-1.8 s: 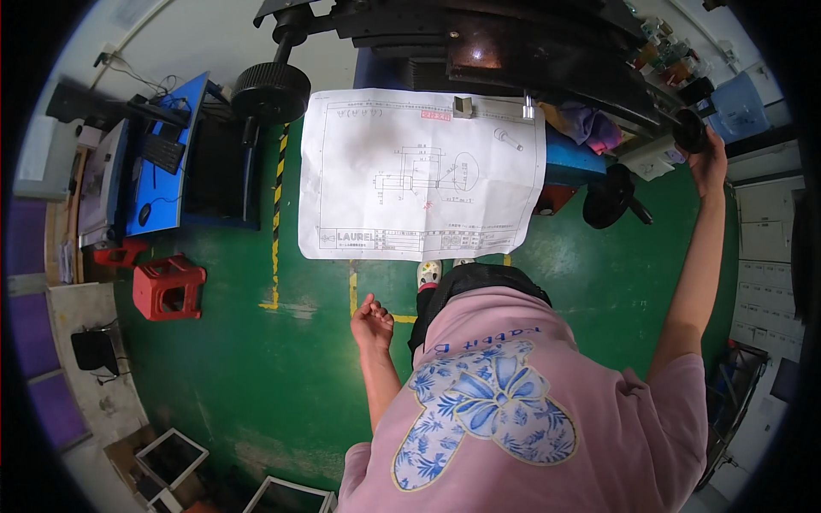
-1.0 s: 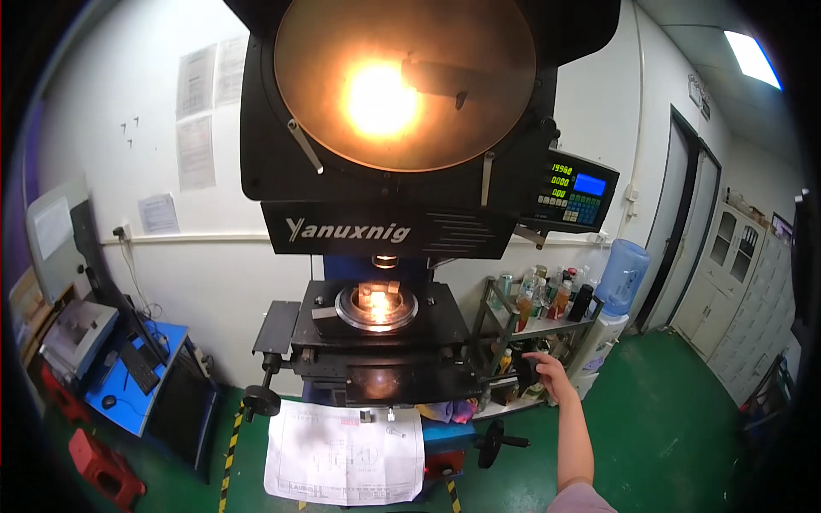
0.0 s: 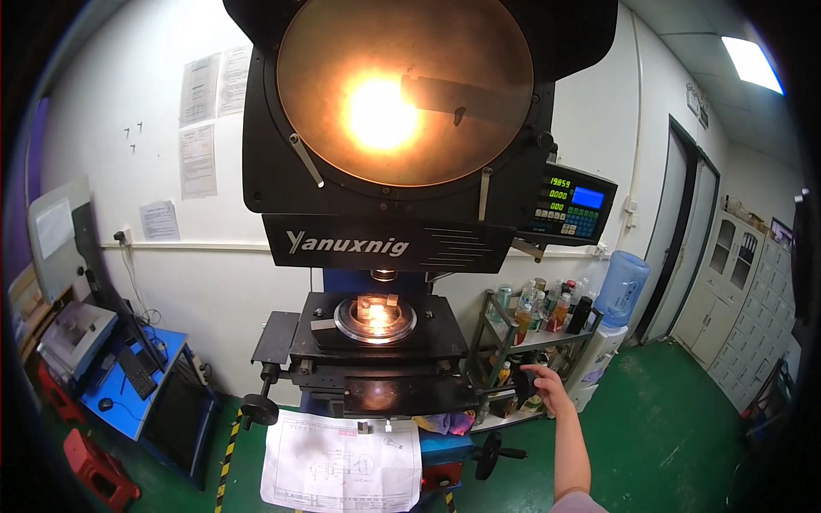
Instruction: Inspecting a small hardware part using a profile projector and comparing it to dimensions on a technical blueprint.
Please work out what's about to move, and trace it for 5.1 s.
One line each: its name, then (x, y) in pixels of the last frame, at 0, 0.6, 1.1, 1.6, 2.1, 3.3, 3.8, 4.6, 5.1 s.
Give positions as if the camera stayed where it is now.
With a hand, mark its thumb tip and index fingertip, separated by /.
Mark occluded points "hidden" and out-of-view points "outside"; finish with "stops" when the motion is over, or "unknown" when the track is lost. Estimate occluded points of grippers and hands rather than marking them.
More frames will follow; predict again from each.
right hand: (536, 382)/(525, 368) (537, 385)/(526, 368) (537, 381)/(525, 369) (538, 381)/(525, 369) (542, 336)/(545, 322) (509, 219)/(531, 191) (522, 240)/(542, 218) (541, 375)/(532, 364) (537, 378)/(528, 373)

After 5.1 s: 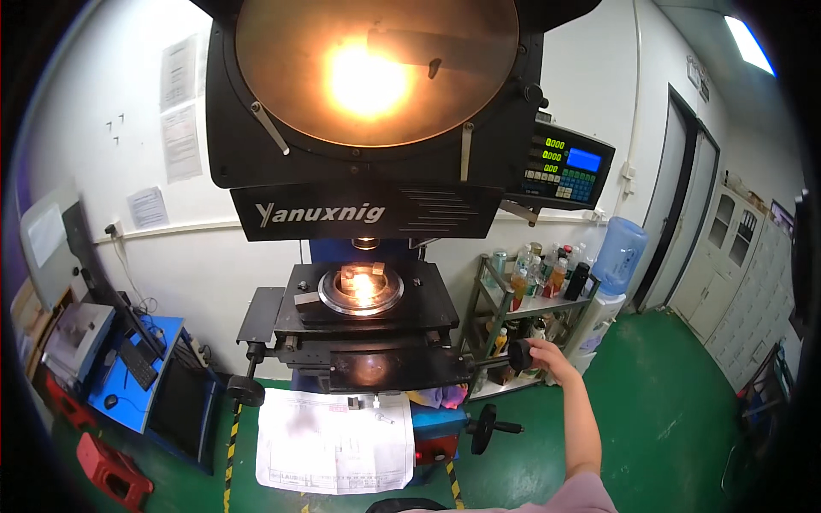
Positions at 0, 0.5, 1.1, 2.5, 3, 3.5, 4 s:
right hand: (532, 349)/(523, 343) (533, 358)/(522, 338) (532, 351)/(531, 359) (527, 347)/(527, 351) (527, 341)/(527, 344) (527, 347)/(526, 351) (538, 341)/(523, 342)

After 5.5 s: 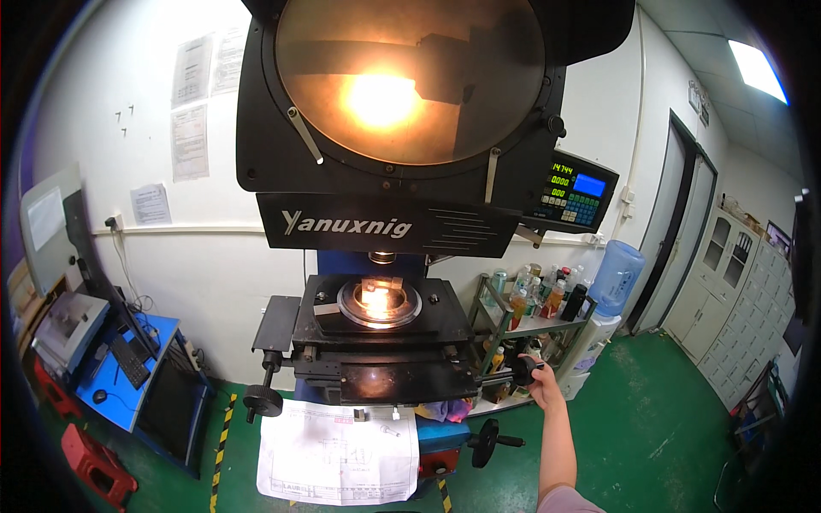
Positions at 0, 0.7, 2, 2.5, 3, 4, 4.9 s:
right hand: (534, 371)/(524, 356) (534, 372)/(524, 356) (548, 361)/(534, 353) (551, 359)/(539, 351) (544, 366)/(535, 356) (393, 288)/(395, 280) (393, 286)/(392, 282)

